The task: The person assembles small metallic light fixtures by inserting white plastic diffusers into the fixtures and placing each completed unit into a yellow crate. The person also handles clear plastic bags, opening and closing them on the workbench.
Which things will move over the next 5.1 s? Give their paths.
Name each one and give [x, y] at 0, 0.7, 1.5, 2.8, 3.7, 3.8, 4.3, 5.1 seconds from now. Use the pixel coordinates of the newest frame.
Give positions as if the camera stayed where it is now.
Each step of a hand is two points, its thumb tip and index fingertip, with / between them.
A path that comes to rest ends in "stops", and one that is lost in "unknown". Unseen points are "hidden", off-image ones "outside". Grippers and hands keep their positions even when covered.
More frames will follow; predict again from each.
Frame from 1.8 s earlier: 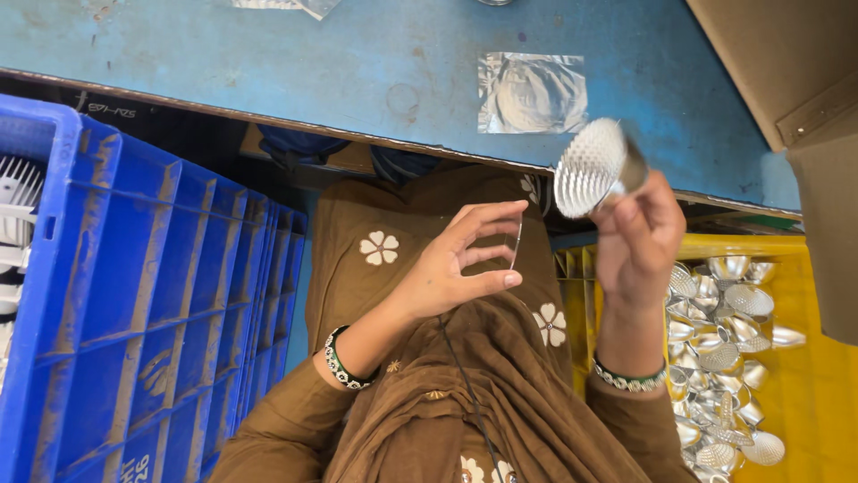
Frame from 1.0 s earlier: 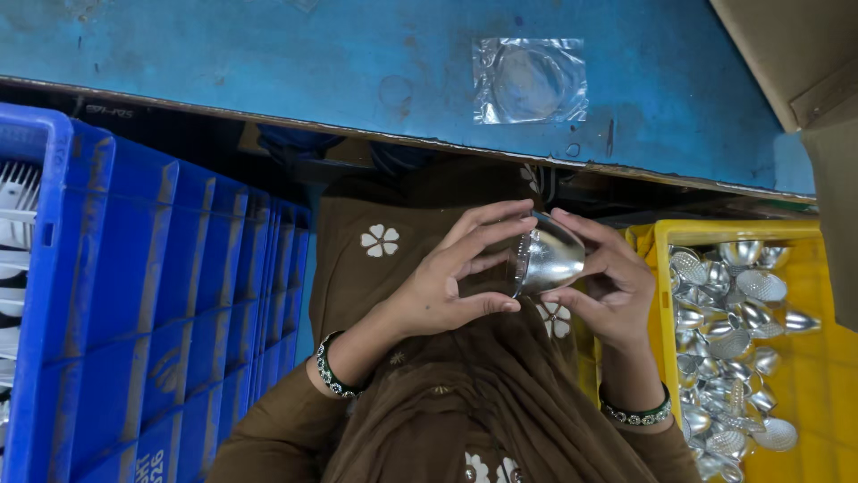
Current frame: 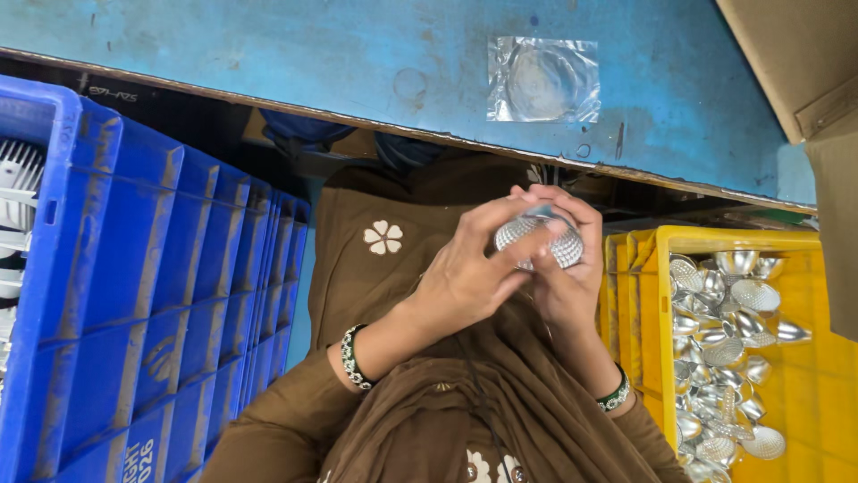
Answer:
silver reflector cup: [539, 239] [533, 255] [529, 254] hidden hidden hidden hidden hidden
clear round lens: [538, 244] [534, 266] [528, 262] hidden hidden hidden hidden hidden
left hand: [534, 264]/[551, 226] [518, 269]/[534, 219] [522, 260]/[534, 228] [462, 174]/[467, 149] [403, 2]/outside [407, 9]/outside [423, 11]/outside [460, 116]/[454, 107]
right hand: [530, 243]/[554, 197] [525, 269]/[538, 254] [548, 275]/[568, 241] [722, 288]/[738, 289] [687, 266]/[688, 264] [685, 266]/[687, 262] [687, 268]/[690, 264] [610, 224]/[609, 208]

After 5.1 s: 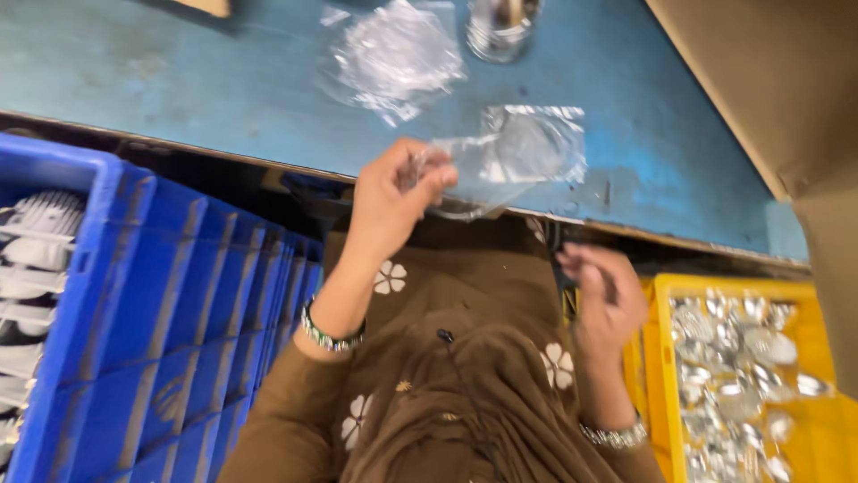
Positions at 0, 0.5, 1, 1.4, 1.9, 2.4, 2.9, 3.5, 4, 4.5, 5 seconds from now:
small clear plastic bag: [472, 174] [490, 244] [471, 252] [492, 269] [498, 262] [478, 246] [318, 222] [323, 160] [327, 108] [440, 256] [448, 290]
clear round lens: [466, 185] [480, 248] [467, 252] [480, 270] [495, 266] [492, 252] [543, 145] stops
small clear plastic bag: hidden hidden hidden hidden hidden hidden hidden hidden [365, 37] [522, 232] [502, 247]
clear round lens: hidden hidden hidden hidden hidden hidden hidden hidden hidden [516, 229] [501, 249]
left hand: [447, 173]/[442, 164] [460, 236]/[460, 228] [451, 245]/[451, 236] [462, 255]/[464, 249] [463, 252]/[465, 244] [432, 229]/[450, 221] [304, 183]/[291, 180] [400, 71]/[360, 9] [347, 66]/[341, 68] [479, 256]/[464, 203] [472, 253]/[482, 244]
right hand: [588, 268]/[586, 253] [536, 249]/[533, 236] [515, 255]/[508, 248] [539, 265]/[536, 267] [524, 270]/[544, 271] [521, 264]/[522, 261] [578, 138]/[587, 124] [599, 165]/[600, 164] [600, 179]/[596, 177] [546, 238]/[550, 228] [520, 255]/[518, 245]

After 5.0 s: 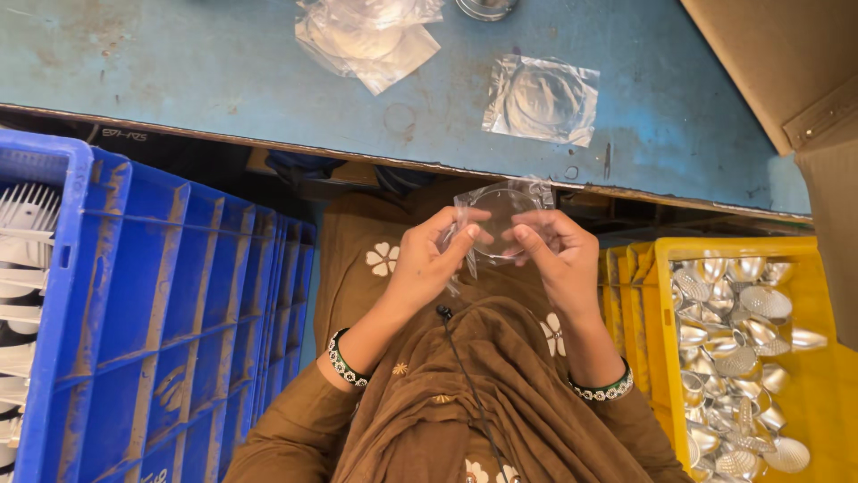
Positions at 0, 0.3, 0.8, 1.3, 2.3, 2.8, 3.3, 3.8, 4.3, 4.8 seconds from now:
small clear plastic bag: [449, 268] [440, 269] [443, 269] [437, 262] hidden hidden hidden [384, 164] [408, 182] [421, 204]
small clear plastic bag: [503, 221] [515, 227] [506, 247] [517, 231] [595, 294] [519, 310] [511, 311] [500, 233] [531, 247] [552, 256]
clear round lens: [501, 223] [513, 228] [500, 248] [518, 231] [524, 105] stops
bunch of clear plastic bags: hidden hidden hidden hidden [361, 11] [386, 1] [367, 3] [452, 119] [489, 150] [520, 160]
left hand: [472, 229]/[482, 218] [464, 228]/[473, 223] [470, 231]/[478, 229] [472, 248]/[471, 235] [479, 71]/[457, 55] [359, 19]/[360, 5] outside [431, 106]/[427, 103] [466, 123]/[468, 129] [466, 158]/[464, 148]
right hand: [522, 228]/[520, 218] [534, 232]/[534, 224] [531, 253]/[523, 245] [533, 241]/[533, 235] [622, 256]/[635, 273] [516, 257]/[526, 254] [499, 257]/[505, 251] [498, 154]/[497, 150] [530, 179]/[530, 176] [560, 186]/[564, 180]

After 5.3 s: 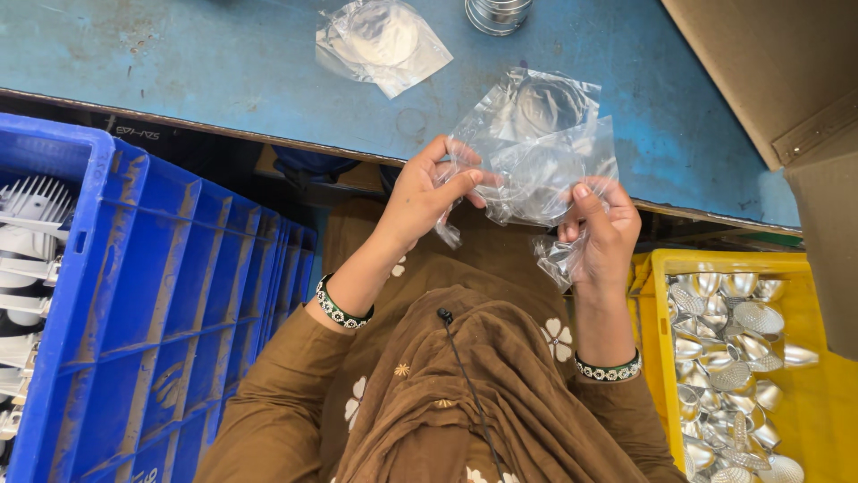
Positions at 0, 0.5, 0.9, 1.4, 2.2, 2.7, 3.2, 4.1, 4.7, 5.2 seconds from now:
small clear plastic bag: [446, 228] [460, 237] hidden hidden [449, 290] [463, 298] [482, 288] [482, 287] [465, 272] [445, 270]
small clear plastic bag: [559, 258] [532, 272] [506, 278] [565, 274] [530, 285] [531, 289] [554, 265] [543, 264] [549, 279] [553, 288]
bunch of clear plastic bags: [536, 164] [532, 164] [523, 175] [497, 234] [500, 225] [504, 242] [522, 220] [526, 216] [518, 204] [525, 217]
left hand: [474, 174]/[471, 163] [486, 190]/[480, 165] [496, 203]/[493, 185] [480, 235]/[484, 223] [475, 237]/[476, 223] [485, 239]/[492, 237] [509, 220]/[514, 209] [507, 223]/[509, 211] [497, 218]/[486, 199] [475, 215]/[482, 208]
right hand: [582, 189]/[581, 187] [559, 198]/[556, 198] [533, 208]/[527, 206] [547, 223]/[542, 208] [539, 224]/[548, 226] [555, 222]/[554, 220] [585, 176]/[580, 188] [572, 178]/[578, 182] [544, 199]/[544, 177] [550, 207]/[545, 193]

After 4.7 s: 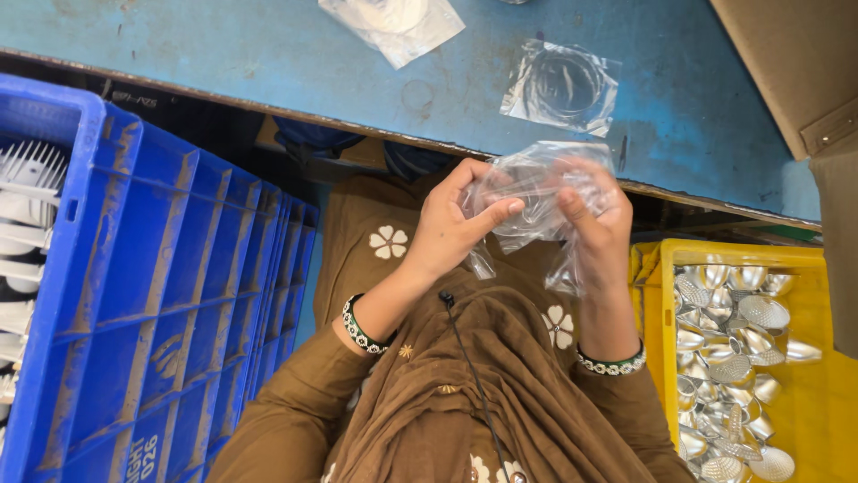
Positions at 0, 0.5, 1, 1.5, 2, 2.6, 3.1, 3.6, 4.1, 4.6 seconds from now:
small clear plastic bag: [479, 262] [457, 258] [443, 259] [458, 233] [461, 242] [453, 238] [445, 234] [445, 173] [447, 207] [450, 242]
small clear plastic bag: [566, 272] [568, 280] [558, 280] [575, 278] [579, 276] [558, 286] [564, 284] [606, 290] [603, 291] [557, 277]
bunch of clear plastic bags: [539, 192] [545, 206] [547, 204] [569, 189] [573, 196] [554, 210] [558, 203] [604, 206] [601, 205] [566, 200]
clear round lens: hidden hidden hidden [532, 197] [545, 201] [535, 211] [529, 203] [522, 196] [568, 83] [568, 88]
left hand: [516, 206]/[504, 185] [492, 201]/[500, 194] [492, 208]/[495, 204] [505, 177]/[501, 176] [507, 186]/[513, 185] [509, 199]/[513, 181] [506, 183]/[497, 178] [528, 154]/[522, 145] [555, 40]/[542, 29] [517, 194]/[516, 185]
right hand: [567, 188]/[567, 163] [571, 196]/[566, 180] [569, 200]/[570, 186] [603, 202]/[599, 198] [610, 198]/[595, 189] [571, 213]/[580, 206] [584, 205]/[592, 202] [632, 208]/[637, 198] [637, 210]/[637, 206] [587, 200]/[590, 201]

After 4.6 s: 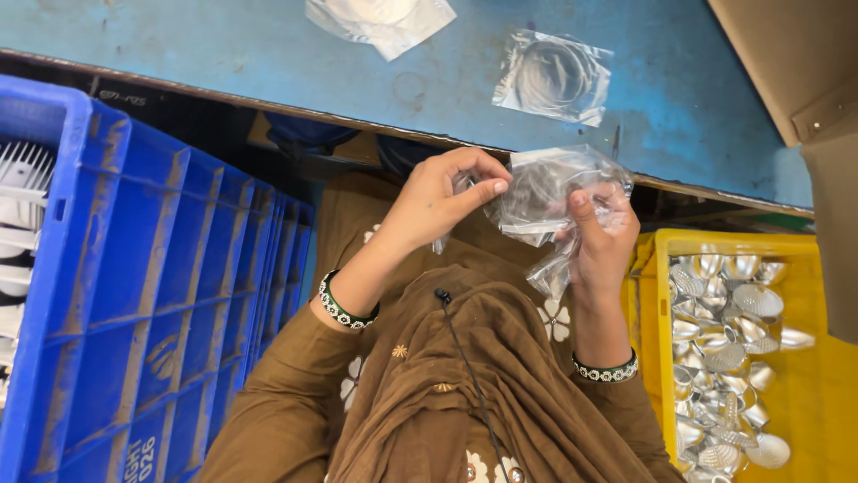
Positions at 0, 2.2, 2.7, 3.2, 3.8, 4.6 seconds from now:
small clear plastic bag: [441, 239] hidden hidden [343, 40] [376, 129] [425, 259]
small clear plastic bag: [551, 271] [576, 289] [540, 299] [533, 290] [547, 273] [544, 281]
bunch of clear plastic bags: [556, 193] [578, 280] [541, 290] [534, 281] [547, 269] [545, 277]
small clear plastic bag: [386, 16] [386, 16] [403, 11] outside [488, 220] [510, 210]
left hand: [507, 189]/[506, 180] outside [383, 5]/outside outside [508, 171]/[504, 156] [469, 215]/[466, 215]
right hand: [578, 193]/[581, 195] [592, 237]/[611, 228] [545, 238]/[543, 234] [537, 233]/[535, 230] [528, 205]/[524, 196] [548, 213]/[544, 207]

